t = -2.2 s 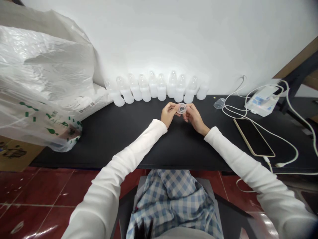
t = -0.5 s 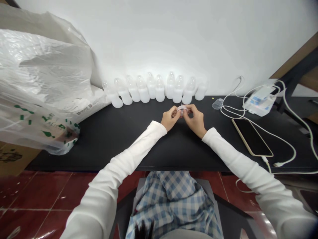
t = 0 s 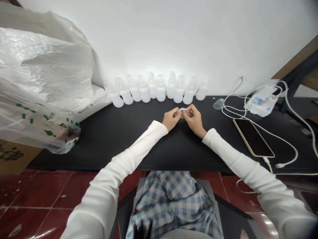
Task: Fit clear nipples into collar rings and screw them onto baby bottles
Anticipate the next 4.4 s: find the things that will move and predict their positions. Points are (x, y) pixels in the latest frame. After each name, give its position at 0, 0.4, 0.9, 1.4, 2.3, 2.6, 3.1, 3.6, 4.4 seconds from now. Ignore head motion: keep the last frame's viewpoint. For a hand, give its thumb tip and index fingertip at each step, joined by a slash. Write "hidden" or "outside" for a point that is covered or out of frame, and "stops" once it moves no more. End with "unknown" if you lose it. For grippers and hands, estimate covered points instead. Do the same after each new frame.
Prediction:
right hand: (181, 111)/(186, 114) (180, 110)/(185, 113) (180, 112)/(186, 115) (180, 113)/(185, 114) (182, 114)/(182, 114) (181, 116)/(181, 117) (182, 116)/(179, 114) (184, 116)/(179, 113) (182, 111)/(184, 107)

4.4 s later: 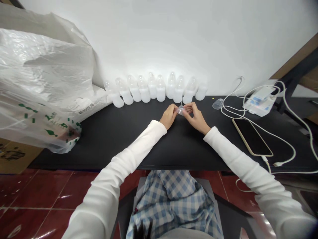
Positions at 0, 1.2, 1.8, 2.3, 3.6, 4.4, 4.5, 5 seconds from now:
left hand: (176, 112)/(177, 112) (176, 109)/(172, 110) (180, 106)/(175, 109) (184, 111)/(179, 109) (180, 113)/(178, 110) (183, 111)/(180, 109) (182, 112)/(180, 110) (181, 114)/(179, 111)

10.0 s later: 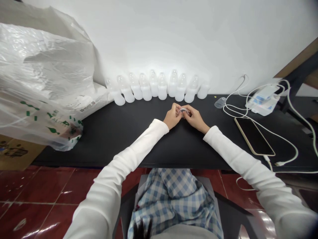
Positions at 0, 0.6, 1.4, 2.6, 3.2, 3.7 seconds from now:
clear nipple with collar ring: (183, 111) (182, 109) (191, 111) (191, 111) (183, 109) (182, 111)
frosted baby bottle: (203, 91) (203, 91) (203, 91) (177, 104) (167, 108) (169, 111)
left hand: (182, 113)/(179, 109) (182, 109)/(178, 108) (176, 113)/(179, 111) (175, 113)/(170, 101) (162, 100)/(160, 107) (164, 98)/(162, 112)
right hand: (180, 111)/(180, 110) (185, 109)/(182, 105) (206, 89)/(212, 80) (199, 94)/(189, 94) (181, 115)/(183, 105) (180, 117)/(179, 112)

